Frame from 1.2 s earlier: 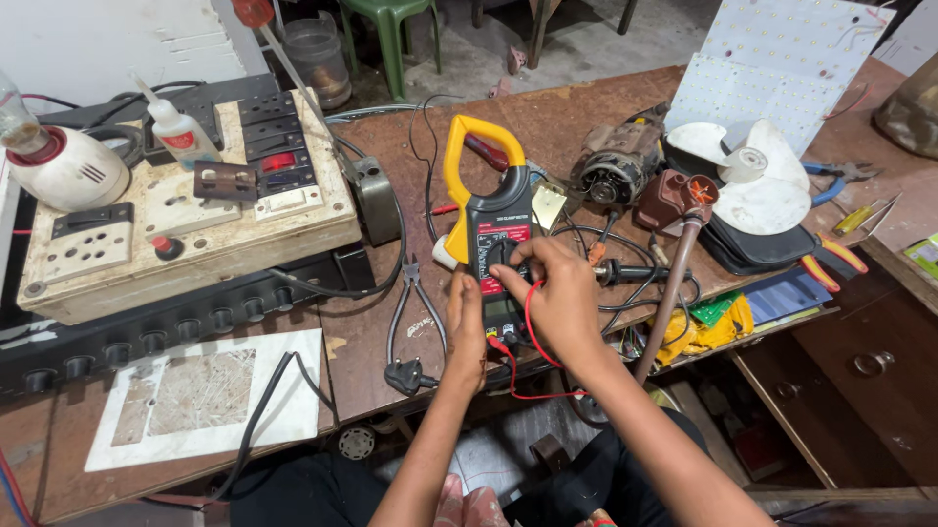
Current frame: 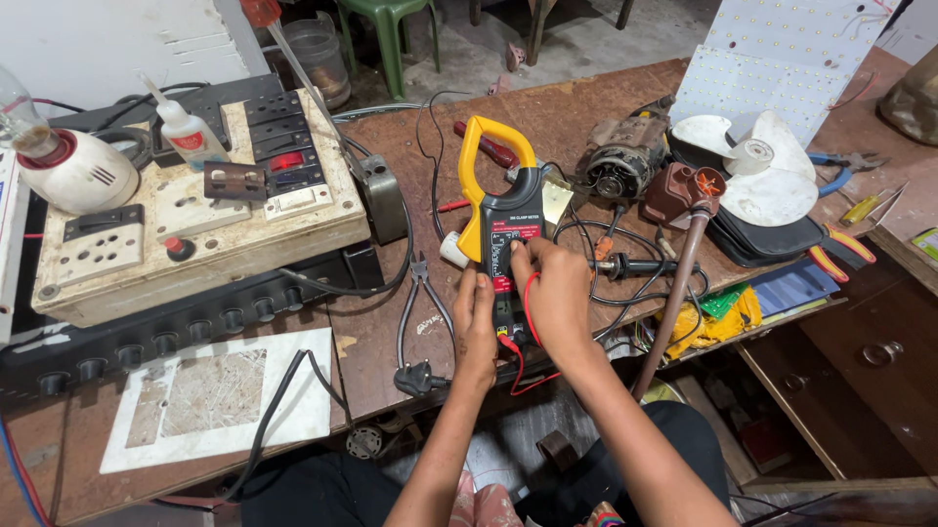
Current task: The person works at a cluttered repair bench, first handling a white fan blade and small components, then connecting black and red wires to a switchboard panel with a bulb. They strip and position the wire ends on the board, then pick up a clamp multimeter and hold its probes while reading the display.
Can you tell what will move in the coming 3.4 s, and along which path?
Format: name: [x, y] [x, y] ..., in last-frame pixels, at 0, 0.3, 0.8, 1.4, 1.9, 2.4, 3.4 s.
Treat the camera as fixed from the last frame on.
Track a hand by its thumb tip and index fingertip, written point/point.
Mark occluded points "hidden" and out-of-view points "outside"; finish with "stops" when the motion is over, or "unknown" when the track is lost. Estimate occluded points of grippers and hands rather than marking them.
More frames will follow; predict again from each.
clamp multimeter with yellow jaws: [507, 239] [508, 239] [501, 239] [490, 240] [494, 256] [504, 262] [522, 250]
red and black test leads: [528, 310] [532, 312] [608, 306] [804, 296] [779, 327] [767, 329] [753, 350]
left hand: [483, 275]/[491, 251] [482, 273]/[498, 252] [468, 271]/[492, 265] [471, 258]/[484, 251] [477, 272]/[444, 253] [487, 275]/[447, 241] [578, 342]/[561, 315]
right hand: [516, 242]/[526, 266] [514, 245]/[527, 266] [558, 243]/[570, 243] [815, 202]/[722, 143] [794, 239]/[705, 175] [774, 236]/[721, 179] [756, 258]/[727, 203]

